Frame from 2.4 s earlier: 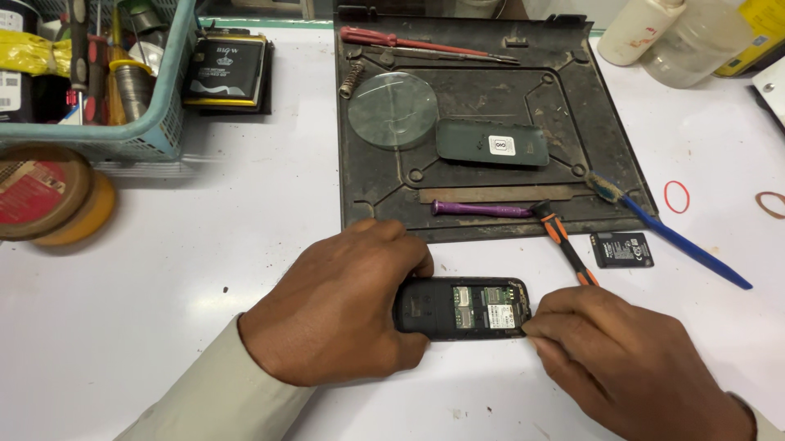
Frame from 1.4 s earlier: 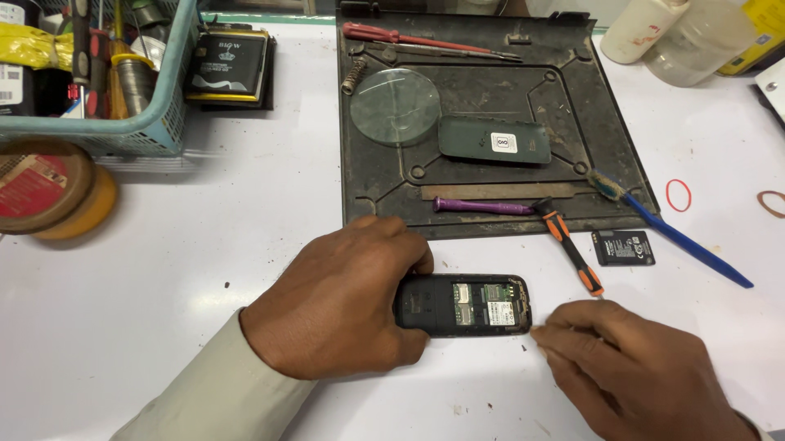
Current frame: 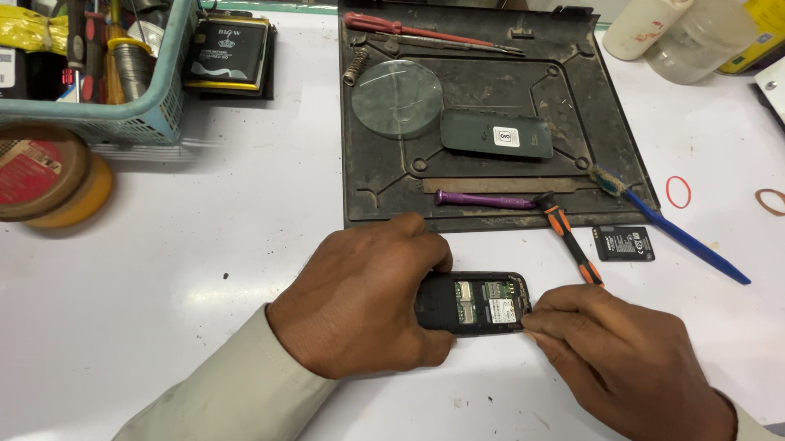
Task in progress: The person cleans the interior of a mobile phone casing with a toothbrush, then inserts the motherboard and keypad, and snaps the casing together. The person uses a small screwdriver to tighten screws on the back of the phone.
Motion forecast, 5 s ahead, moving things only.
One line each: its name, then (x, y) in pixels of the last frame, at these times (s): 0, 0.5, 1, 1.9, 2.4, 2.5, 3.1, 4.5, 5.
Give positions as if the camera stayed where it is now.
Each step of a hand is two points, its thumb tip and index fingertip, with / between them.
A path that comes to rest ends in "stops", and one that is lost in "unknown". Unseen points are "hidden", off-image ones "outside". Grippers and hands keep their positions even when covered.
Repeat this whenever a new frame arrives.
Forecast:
black mobile phone body: (471, 304) (473, 304) (471, 304) (472, 303) (460, 296) stops
purple precision screwdriver: (491, 201) (491, 201) (491, 201) (491, 201) (491, 201) (491, 201) (492, 202) (573, 295) (576, 290)
left hand: (434, 343)/(428, 284) (439, 340)/(422, 295) (438, 343)/(417, 296) (440, 341)/(425, 288) (420, 329)/(418, 274) (420, 330)/(419, 269) (429, 338)/(424, 263) (420, 340)/(422, 278) (423, 337)/(424, 279)
right hand: (535, 339)/(534, 324) (542, 345)/(536, 319) (547, 344)/(543, 326) (571, 330)/(572, 310) (608, 309)/(624, 296) (590, 289)/(607, 268) (511, 220)/(508, 198) (549, 320)/(550, 290) (536, 311)/(574, 268)

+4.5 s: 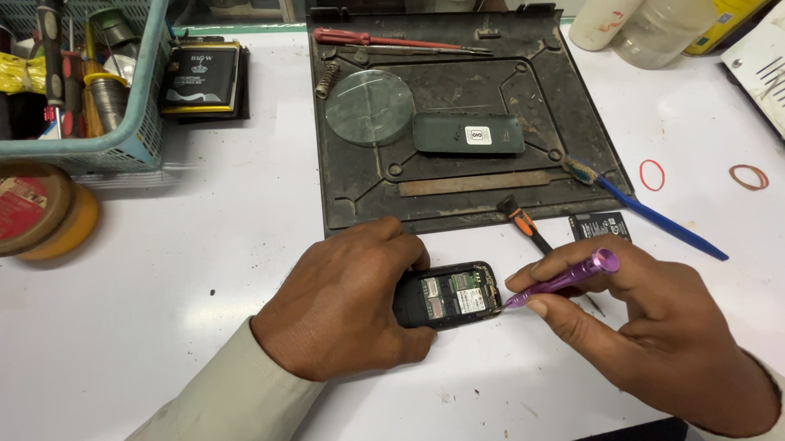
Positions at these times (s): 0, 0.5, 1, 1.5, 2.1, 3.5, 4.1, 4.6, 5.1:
purple precision screwdriver: (554, 282) (557, 277) (542, 286) (513, 310) (519, 308) hidden hidden hidden (526, 144)
left hand: (413, 339)/(412, 277) (416, 335)/(414, 279) (421, 331)/(416, 277) (426, 335)/(421, 275) (428, 333)/(421, 273) (423, 331)/(417, 277) (425, 331)/(420, 277) (423, 331)/(417, 276) (427, 324)/(425, 264)
right hand: (539, 309)/(538, 280) (525, 301)/(559, 255) (542, 285)/(572, 274) (541, 323)/(591, 313) (564, 312)/(595, 309) (581, 340)/(582, 328) (570, 336)/(575, 329) (559, 323)/(565, 325) (500, 159)/(508, 135)

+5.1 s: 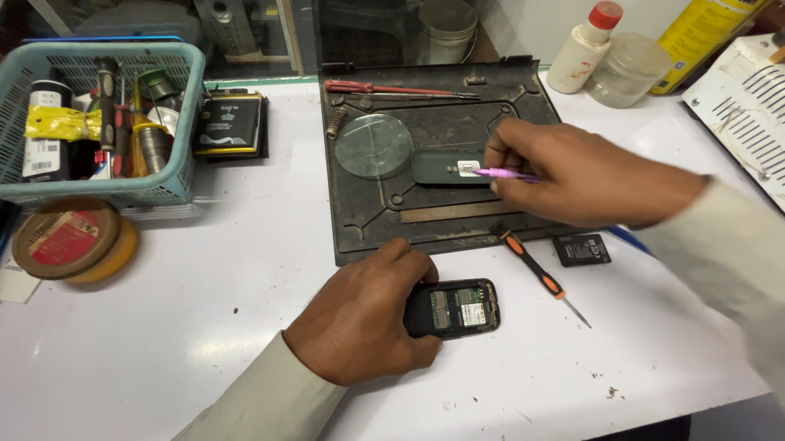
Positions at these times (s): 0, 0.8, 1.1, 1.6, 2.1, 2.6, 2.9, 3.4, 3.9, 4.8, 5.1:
black mobile phone body: (450, 309) (453, 307) (460, 306) (457, 306) (459, 307) (459, 305) (456, 303) (454, 300) (454, 294) (448, 281) (447, 281)
purple precision screwdriver: (509, 175) (471, 147) (518, 225) (496, 270) (501, 270) (528, 258) (525, 286) (521, 285) (522, 288) (498, 310) (509, 323)
left hand: (427, 343)/(424, 286) (425, 341)/(427, 284) (441, 346)/(433, 275) (444, 332)/(430, 226) (442, 336)/(439, 231) (433, 348)/(437, 284) (425, 341)/(437, 283) (425, 338)/(439, 282) (430, 331)/(444, 269) (439, 311)/(444, 267) (435, 311)/(442, 267)
right hand: (489, 189)/(495, 168) (465, 159)/(480, 153) (505, 244)/(514, 248) (480, 294)/(470, 278) (483, 297)/(485, 286) (534, 279)/(514, 249) (533, 305)/(518, 277) (524, 305)/(514, 278) (535, 310)/(520, 284) (514, 330)/(511, 309) (503, 338)/(514, 319)

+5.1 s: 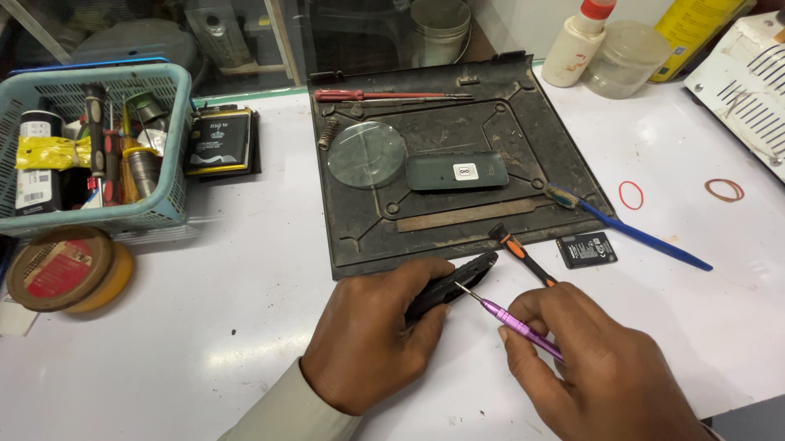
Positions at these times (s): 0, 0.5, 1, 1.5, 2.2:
purple precision screwdriver: (516, 325) (511, 326) (494, 317) (490, 315) (488, 309)
right hand: (511, 341)/(522, 321) (505, 338)/(515, 326) (503, 332)/(511, 326) (497, 329)/(504, 320) (510, 323)/(506, 330)

